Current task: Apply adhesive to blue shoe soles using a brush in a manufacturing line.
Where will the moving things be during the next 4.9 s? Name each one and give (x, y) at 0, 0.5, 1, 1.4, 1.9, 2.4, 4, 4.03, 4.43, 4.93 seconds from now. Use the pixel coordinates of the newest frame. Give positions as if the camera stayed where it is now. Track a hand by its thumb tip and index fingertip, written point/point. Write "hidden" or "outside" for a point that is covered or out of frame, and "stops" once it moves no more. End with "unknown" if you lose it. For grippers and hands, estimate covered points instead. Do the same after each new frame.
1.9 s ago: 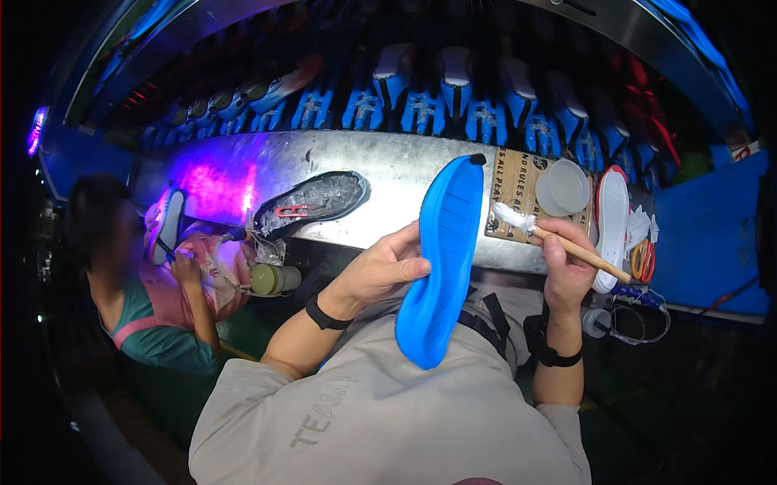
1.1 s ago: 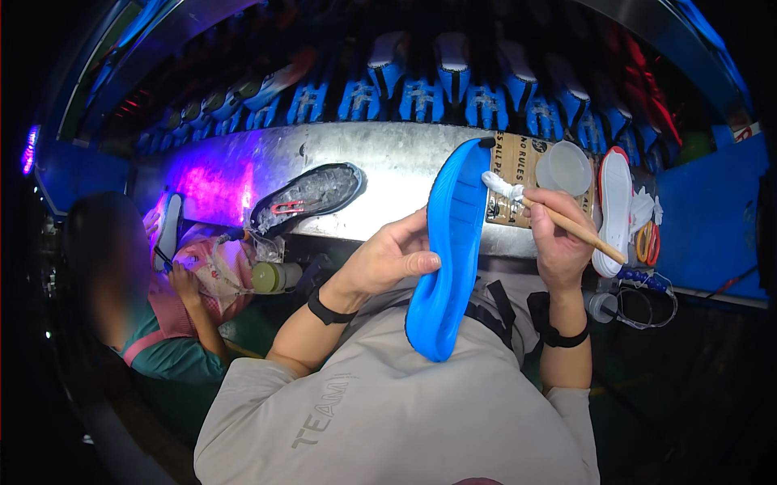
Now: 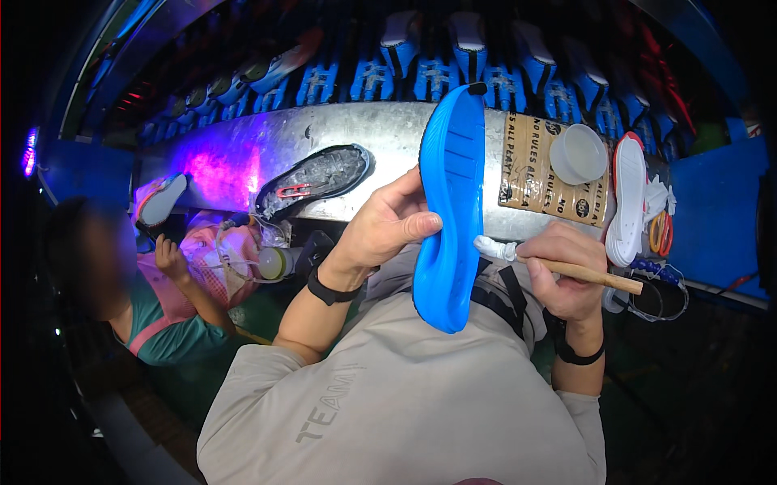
wooden-handled adhesive brush: (559, 267) (598, 229) (553, 207) (519, 187) (539, 189) (640, 196) (569, 207) (569, 209) (570, 215) (570, 224)
blue shoe sole: (450, 209) (412, 109) outside hidden hidden hidden hidden hidden hidden hidden
blue shoe sole: hidden hidden hidden outside outside (396, 99) (484, 175) (481, 175) (476, 169) (468, 157)
left hand: (439, 222)/(451, 166) (367, 113)/(388, 52) outside outside outside (397, 139)/(411, 114) (478, 248)/(473, 166) (477, 247)/(473, 165) (467, 239)/(470, 162) (461, 245)/(462, 151)
right hand: (529, 260)/(527, 253) (589, 224)/(580, 210) (539, 200)/(537, 189) (525, 202)/(526, 194) (522, 187)/(526, 176) (629, 185)/(626, 181) (550, 196)/(548, 187) (550, 200)/(546, 191) (546, 206)/(544, 199) (545, 218)/(544, 210)

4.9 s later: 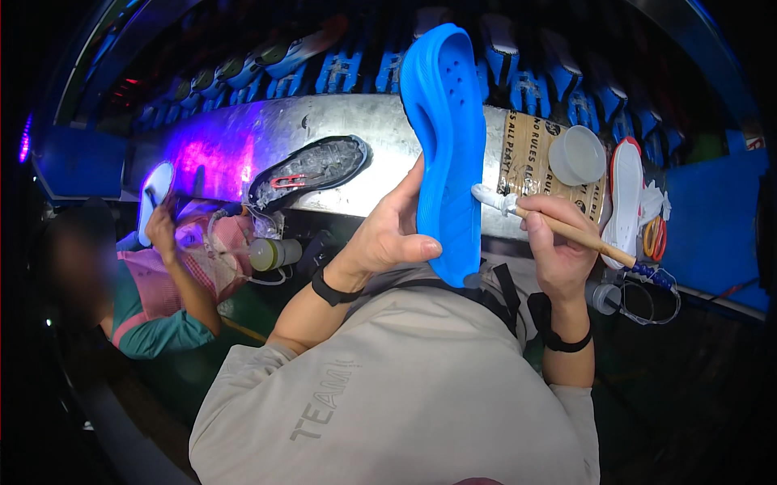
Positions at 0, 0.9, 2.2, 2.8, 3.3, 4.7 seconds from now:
wooden-handled adhesive brush: (554, 226) (561, 247) (510, 205) (505, 205) (620, 173) (529, 186)
blue shoe sole: (448, 158) (429, 142) hidden hidden hidden hidden
blue shoe sole: hidden hidden outside outside outside (413, 214)
left hand: (439, 245)/(444, 152) (407, 215)/(437, 141) unknown
right hand: (528, 219)/(526, 211) (537, 245)/(533, 236) (499, 201)/(497, 187) (493, 199)/(491, 187) (605, 161)/(602, 161) (507, 182)/(503, 169)

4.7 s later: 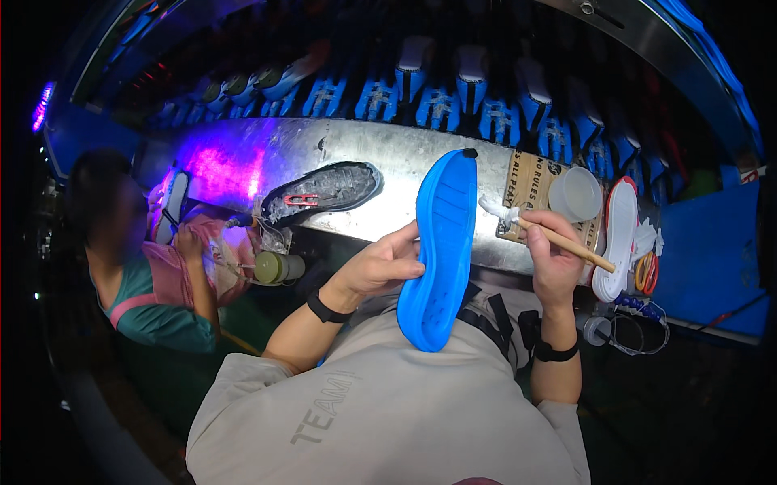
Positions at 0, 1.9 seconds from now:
wooden-handled adhesive brush: (548, 234) (532, 281)
blue shoe sole: (441, 250) (434, 226)
left hand: (421, 270)/(447, 223) (420, 254)/(440, 195)
right hand: (529, 228)/(526, 216) (505, 274)/(504, 269)

